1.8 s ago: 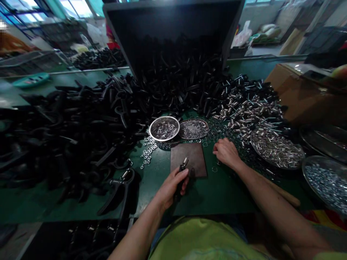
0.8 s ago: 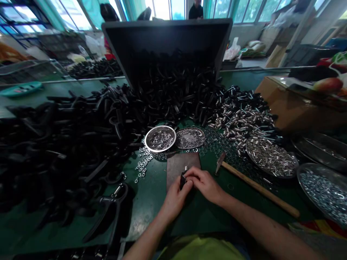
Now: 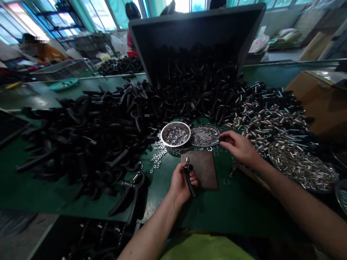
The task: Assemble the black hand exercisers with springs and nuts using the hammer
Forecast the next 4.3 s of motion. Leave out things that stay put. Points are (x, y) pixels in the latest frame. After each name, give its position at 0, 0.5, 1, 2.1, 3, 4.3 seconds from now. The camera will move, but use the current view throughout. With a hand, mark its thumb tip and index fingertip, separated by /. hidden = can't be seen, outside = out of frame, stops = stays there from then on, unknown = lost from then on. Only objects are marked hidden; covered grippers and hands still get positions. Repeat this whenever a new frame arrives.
black exerciser handle with spring: (189, 181) (190, 180) (189, 175) (190, 169) (195, 173) (191, 169)
black-knobbed adjusting screw: (223, 139) (198, 172) (196, 171) hidden hidden hidden
left hand: (188, 162)/(191, 169) (189, 167)/(191, 168) (190, 167)/(190, 171) (197, 178)/(190, 165) (199, 183)/(192, 168) (198, 173)/(192, 160)
right hand: (222, 142)/(220, 137) (195, 170)/(201, 172) (196, 173)/(194, 167) (186, 143)/(186, 145) (193, 159)/(194, 161) (203, 142)/(202, 143)

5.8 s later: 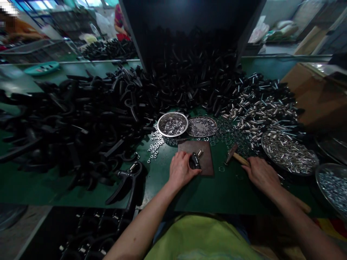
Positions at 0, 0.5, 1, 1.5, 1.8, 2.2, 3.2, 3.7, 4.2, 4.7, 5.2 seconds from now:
wooden-handled hammer: (262, 178) (237, 172) (252, 170) (249, 172) stops
black exerciser handle with spring: (195, 161) (194, 162) (194, 159) (206, 163) (211, 173) (206, 167) (202, 171) (201, 181) (197, 176) stops
black-knobbed adjusting screw: hidden hidden hidden hidden hidden (205, 154) (202, 169) stops
black hooked exerciser handle: hidden hidden hidden hidden hidden (163, 141) (185, 164) (187, 173) (185, 170) stops
left hand: (200, 171)/(193, 157) (199, 171)/(193, 157) (199, 168)/(190, 155) (192, 149)/(191, 140) (139, 110)/(132, 107) (173, 136)/(169, 133) (201, 175)/(186, 146) (202, 185)/(191, 158) (172, 132)/(174, 131) (168, 127)/(171, 126) (176, 127)/(176, 129)
right hand: (244, 165)/(248, 164) (218, 161)/(210, 153) (231, 157)/(229, 148) (207, 154)/(203, 149) (207, 159)/(205, 159) (210, 154)/(204, 153) (201, 158)/(195, 166) (194, 169)/(195, 172) (191, 135)/(191, 137) (176, 125)/(177, 126) (191, 137)/(189, 138)

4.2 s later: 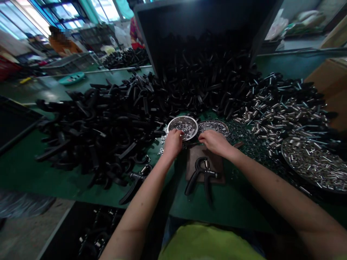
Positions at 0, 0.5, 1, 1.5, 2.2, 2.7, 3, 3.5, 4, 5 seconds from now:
wooden-handled hammer: (261, 172) (261, 172) (261, 172) (261, 172) (270, 180) (251, 186) (259, 202) (291, 192) (288, 189) (281, 184)
black exerciser handle with spring: (207, 183) (207, 183) (207, 183) (207, 183) (208, 185) (208, 184) (207, 184) (203, 172) (195, 164) (195, 173)
black-knobbed adjusting screw: (214, 175) (214, 175) (214, 175) (214, 175) (215, 175) (216, 176) (215, 175) (210, 160) hidden hidden
black hooked exerciser handle: (194, 176) (194, 176) (194, 176) (195, 176) (200, 163) (199, 164) (198, 165) (198, 180) (211, 170) (210, 173)
left hand: (181, 137)/(184, 135) (178, 131)/(180, 130) (186, 131)/(186, 133) (195, 163)/(188, 163) (205, 169)/(203, 170) (199, 178)/(206, 170) (197, 180)/(199, 169) (204, 178)/(205, 169) (209, 172)/(211, 164) (214, 138)/(211, 137)
right hand: (201, 140)/(201, 143) (186, 129)/(186, 130) (201, 143)/(199, 143) (206, 158)/(203, 156) (248, 164)/(253, 164) (229, 171)/(220, 161) (237, 181)/(226, 166) (259, 171)/(256, 161) (215, 131)/(214, 132) (213, 151)/(212, 152)

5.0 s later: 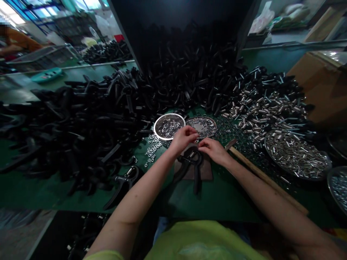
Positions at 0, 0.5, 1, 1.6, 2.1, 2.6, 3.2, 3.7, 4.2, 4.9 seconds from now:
wooden-handled hammer: (262, 178) (262, 178) (262, 178) (239, 160) (225, 174) (227, 184) (256, 183) (265, 179) (260, 175) (267, 181)
black exerciser handle with spring: (182, 171) (178, 165) hidden hidden hidden (182, 164) (145, 172) hidden hidden hidden
black hooked exerciser handle: (197, 170) (196, 172) (198, 171) (197, 171) (197, 171) (196, 176) (159, 177) hidden hidden hidden
black exerciser handle: hidden hidden hidden hidden hidden hidden hidden hidden (187, 99) (148, 123)
left hand: (199, 135)/(197, 134) (189, 162)/(187, 161) (193, 162)/(190, 161) (193, 162)/(190, 161) (193, 162)/(190, 161) (185, 174)/(185, 171) (151, 173)/(148, 170) (141, 153)/(138, 149) (186, 109)/(186, 100) (159, 121)/(156, 121)
right hand: (200, 148)/(199, 149) (195, 151)/(194, 152) (216, 154)/(216, 149) (230, 152)/(223, 138) (209, 161)/(205, 154) (212, 174)/(205, 164) (232, 164)/(231, 153) (240, 165)/(242, 157) (233, 141)/(229, 139) (234, 125)/(233, 124)

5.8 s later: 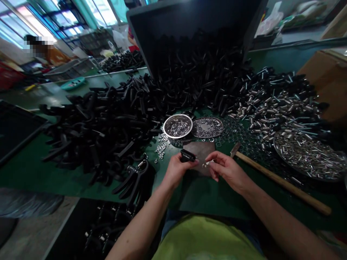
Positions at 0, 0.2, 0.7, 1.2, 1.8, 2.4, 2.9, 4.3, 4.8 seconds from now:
black exerciser handle: (188, 156) (190, 163) (193, 174) (200, 169) (197, 169) (202, 175) (205, 175) (188, 168) (188, 169)
steel coil spring: (207, 164) (206, 166) (208, 162) (208, 160) (200, 157) (204, 158) (206, 158) (183, 152) (182, 153)
left hand: (197, 162)/(194, 157) (204, 170)/(201, 164) (204, 170)/(202, 170) (214, 174)/(210, 176) (205, 164)/(207, 169) (201, 158)/(208, 174) (207, 162)/(210, 172) (185, 155)/(189, 157) (186, 156)/(189, 157)
right hand: (208, 164)/(207, 161) (205, 168)/(204, 165) (204, 165)/(206, 161) (202, 162)/(205, 164) (217, 146)/(217, 147) (205, 160)/(201, 161) (209, 164)/(203, 165) (255, 116)/(255, 113) (219, 143)/(219, 137)

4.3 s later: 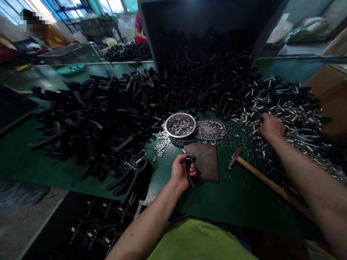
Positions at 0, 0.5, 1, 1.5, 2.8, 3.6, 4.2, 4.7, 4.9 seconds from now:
black exerciser handle: (189, 170) (190, 170) (193, 170) (192, 171) (194, 166) stops
steel coil spring: (185, 152) (185, 153) (189, 156) (186, 156) (194, 153) (202, 158) (202, 158) hidden hidden
black-knobbed adjusting screw: hidden (223, 146) (199, 166) (197, 166) (203, 169) hidden hidden hidden hidden
left hand: (187, 155)/(191, 158) (188, 157)/(192, 158) (194, 161)/(196, 162) (194, 162)/(194, 164) (207, 174)/(189, 160) (202, 176)/(195, 161) stops
right hand: (259, 122)/(259, 119) (224, 147)/(224, 140) (201, 158)/(200, 162) (199, 166)/(197, 162) (203, 162)/(201, 165) (175, 127)/(176, 128) (194, 143)/(191, 144) (196, 162)/(193, 162) (197, 164)/(193, 160)

